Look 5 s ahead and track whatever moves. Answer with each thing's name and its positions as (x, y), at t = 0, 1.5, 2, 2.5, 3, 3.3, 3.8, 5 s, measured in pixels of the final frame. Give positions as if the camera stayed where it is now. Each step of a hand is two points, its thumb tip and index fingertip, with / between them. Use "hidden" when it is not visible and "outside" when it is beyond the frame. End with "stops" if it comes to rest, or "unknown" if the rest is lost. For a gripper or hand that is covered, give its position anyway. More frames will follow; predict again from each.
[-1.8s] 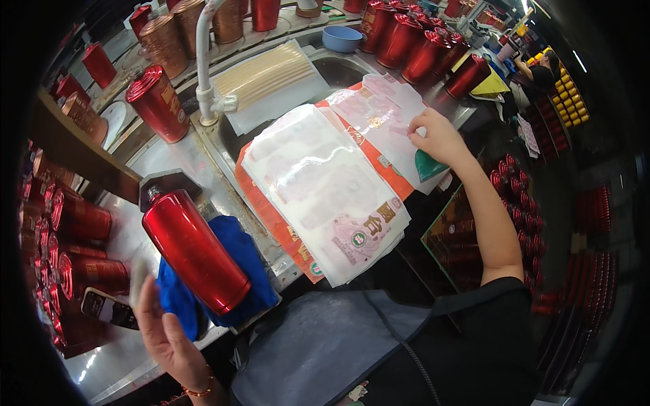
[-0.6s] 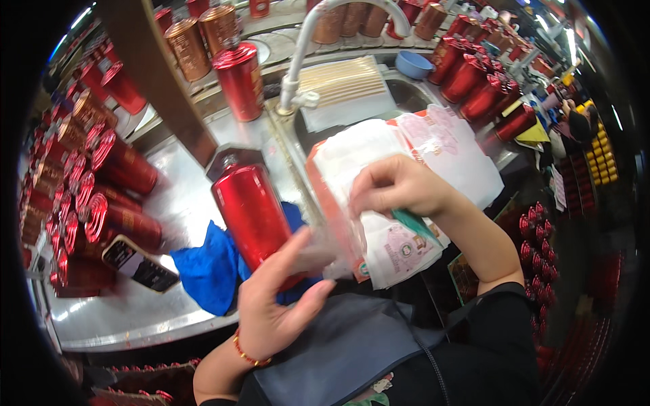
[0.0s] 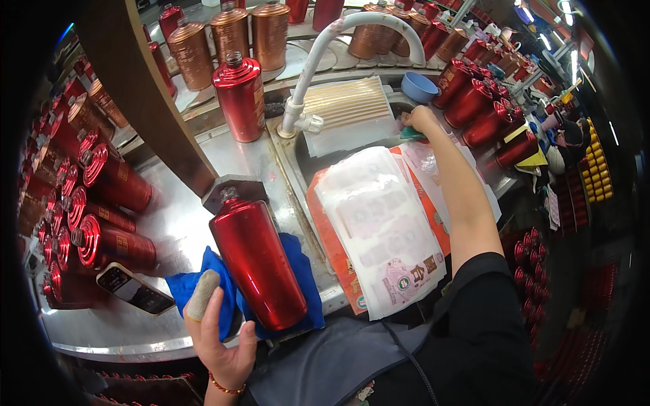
green scraper: (410, 133) (326, 281) (346, 310) (339, 302) (340, 302) (340, 299) (340, 296) (269, 232)
clear decal with gold square emblem: hidden (264, 260) (271, 251) (273, 251) (274, 263) (270, 262) (266, 260) (273, 264)
left hand: (250, 324)/(212, 289) (279, 298)/(220, 244) (269, 286)/(232, 242) (266, 279)/(231, 241) (257, 268)/(226, 227) (255, 261)/(233, 221) (257, 278)/(236, 235) (265, 280)/(234, 238)
right hand: (403, 121)/(410, 120) (275, 245)/(277, 225) (290, 290)/(289, 225) (289, 268)/(280, 235) (287, 282)/(284, 235) (289, 277)/(281, 236) (286, 275)/(279, 237) (276, 237)/(261, 213)

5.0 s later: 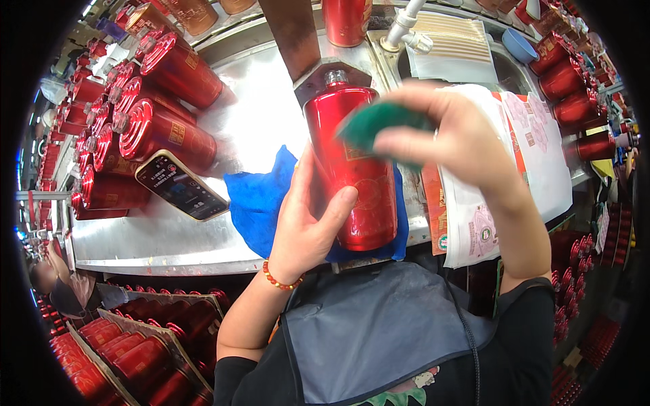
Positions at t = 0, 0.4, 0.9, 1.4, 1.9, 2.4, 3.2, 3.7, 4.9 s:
green scraper: (381, 128) (394, 165) (418, 157) (404, 208) (393, 210) (388, 197) (416, 115) (416, 174) (379, 268)
clear decal with gold square emblem: (364, 175) (357, 179) (355, 173) (371, 166) (389, 164) (387, 160) (366, 175) (348, 174) (374, 163)
left hand: (352, 191)/(321, 139) (349, 192)/(315, 140) (367, 247)/(305, 143) (373, 230)/(311, 146) (377, 226)/(325, 154) (373, 227)/(319, 155) (362, 232)/(311, 158) (356, 230)/(311, 158) (361, 230)/(317, 160)
right hand: (388, 136)/(375, 104) (407, 152)/(400, 128) (421, 173)/(412, 148) (419, 234)/(397, 211) (411, 242)/(379, 215) (405, 234)/(370, 209) (415, 124)/(405, 104) (414, 175)/(412, 159) (392, 259)/(379, 243)

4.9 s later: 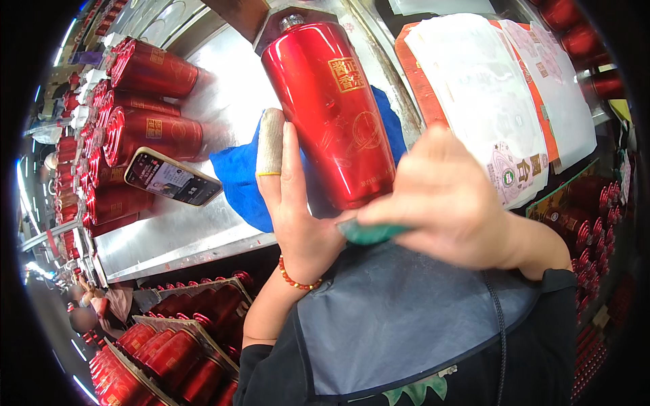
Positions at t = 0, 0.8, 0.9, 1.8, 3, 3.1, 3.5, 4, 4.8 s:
green scraper: (376, 230) (412, 33) (361, 187) (443, 48) (487, 11) outside outside outside hidden
clear decal with gold square emblem: (357, 110) (352, 129) (345, 137) (316, 149) hidden hidden hidden hidden hidden
left hand: (361, 187)/(288, 119) (360, 197)/(289, 124) (361, 198)/(297, 119) (377, 212)/(280, 129) (376, 214)/(283, 139) (377, 213)/(283, 139) (379, 220)/(284, 143) (381, 213)/(284, 138) (378, 216)/(268, 134)
right hand: (393, 218)/(369, 201) (395, 74)/(376, 59) (384, 136)/(368, 127) (430, 77)/(429, 57) outside outside outside outside unknown

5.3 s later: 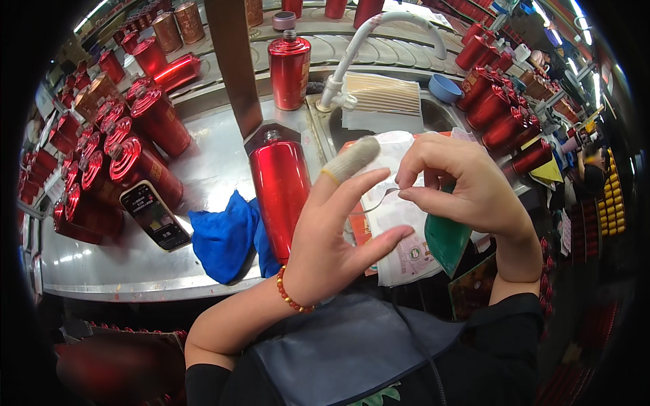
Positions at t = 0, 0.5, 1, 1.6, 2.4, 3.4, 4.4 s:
green scraper: (447, 235) (455, 240) (482, 202) (479, 239) (369, 281) (383, 276) (384, 274)
thin gold strip: (381, 201) (386, 210) (397, 203) (392, 243) (317, 262) (315, 260) (321, 260)
left hand: (400, 237)/(387, 175) (389, 226)/(376, 167) (338, 235)/(367, 243) (335, 275)/(347, 275) (300, 270)/(300, 267) (283, 262)/(276, 266) (307, 275)/(275, 235)
right hand: (414, 191)/(411, 185) (415, 180)/(419, 175) (453, 159)/(455, 157) (455, 212)/(451, 198) (329, 259)/(333, 258) (347, 249)/(351, 250) (351, 245)/(354, 247)

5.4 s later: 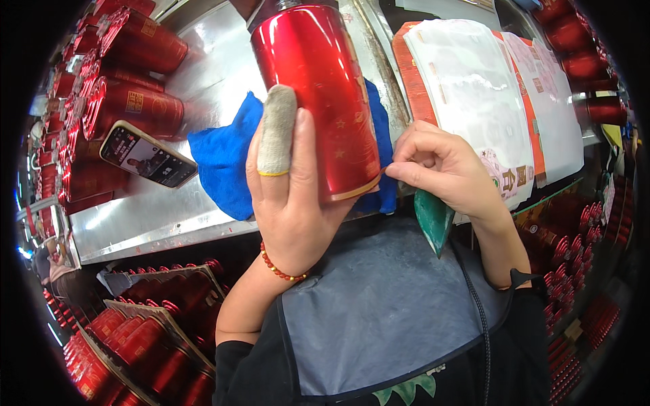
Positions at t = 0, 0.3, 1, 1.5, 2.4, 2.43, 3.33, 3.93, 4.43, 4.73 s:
green scraper: (434, 218) (430, 225) (430, 227) (432, 227) (424, 215) (425, 213) (436, 204) (423, 215) (429, 223) (427, 225)
thin gold strip: (357, 191) (348, 193) (359, 190) (350, 193) (367, 188) (369, 184) (369, 179) (358, 186) (350, 189) (347, 191)
left hand: (365, 184)/(298, 106) (360, 192)/(275, 116) (337, 188)/(271, 120) (363, 190)/(280, 107) (341, 219)/(349, 204) (344, 215)/(358, 203) (360, 179)/(339, 128) (335, 214)/(343, 202) (340, 180)/(314, 131) (336, 186)/(284, 136)
right hand: (392, 173)/(400, 174) (385, 181)/(396, 179) (383, 181)/(393, 181) (386, 180)/(396, 180) (382, 180)/(391, 177) (381, 177)/(391, 176) (394, 170)/(404, 169) (377, 176)/(391, 177) stops

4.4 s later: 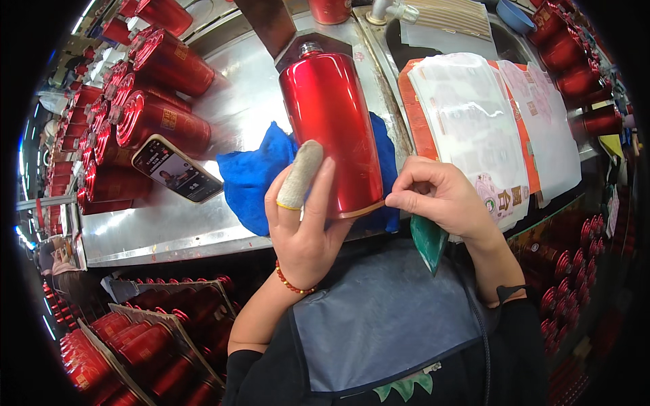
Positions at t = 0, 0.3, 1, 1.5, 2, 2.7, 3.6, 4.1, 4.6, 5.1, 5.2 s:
green scraper: (429, 241) (427, 242) (426, 245) (430, 239) (418, 246) (416, 240) (411, 123) (401, 112) (412, 150) (410, 145) (411, 144)
clear decal with gold square emblem: hidden (358, 135) (349, 135) (311, 145) (306, 146) hidden hidden hidden hidden hidden hidden
thin gold strip: (360, 211) (357, 213) (356, 215) (356, 215) (346, 217) (358, 214) (364, 207) (366, 205) (371, 204) stops
left hand: (351, 204)/(330, 160) (347, 209)/(304, 163) (357, 210)/(311, 154) (344, 220)/(302, 156) (364, 228)/(293, 150) (348, 216)/(292, 147) (338, 238)/(345, 227) (340, 237)/(346, 226) (351, 207)/(307, 153) stops
right hand: (388, 201)/(397, 203) (387, 201)/(392, 203) (384, 203)/(391, 205) (391, 200)/(392, 191) (376, 206)/(375, 162) (373, 199)/(369, 151) (358, 93)/(351, 89) (330, 89)/(337, 76) (348, 129)/(348, 87) (353, 128)/(342, 98) (354, 126)/(341, 98)

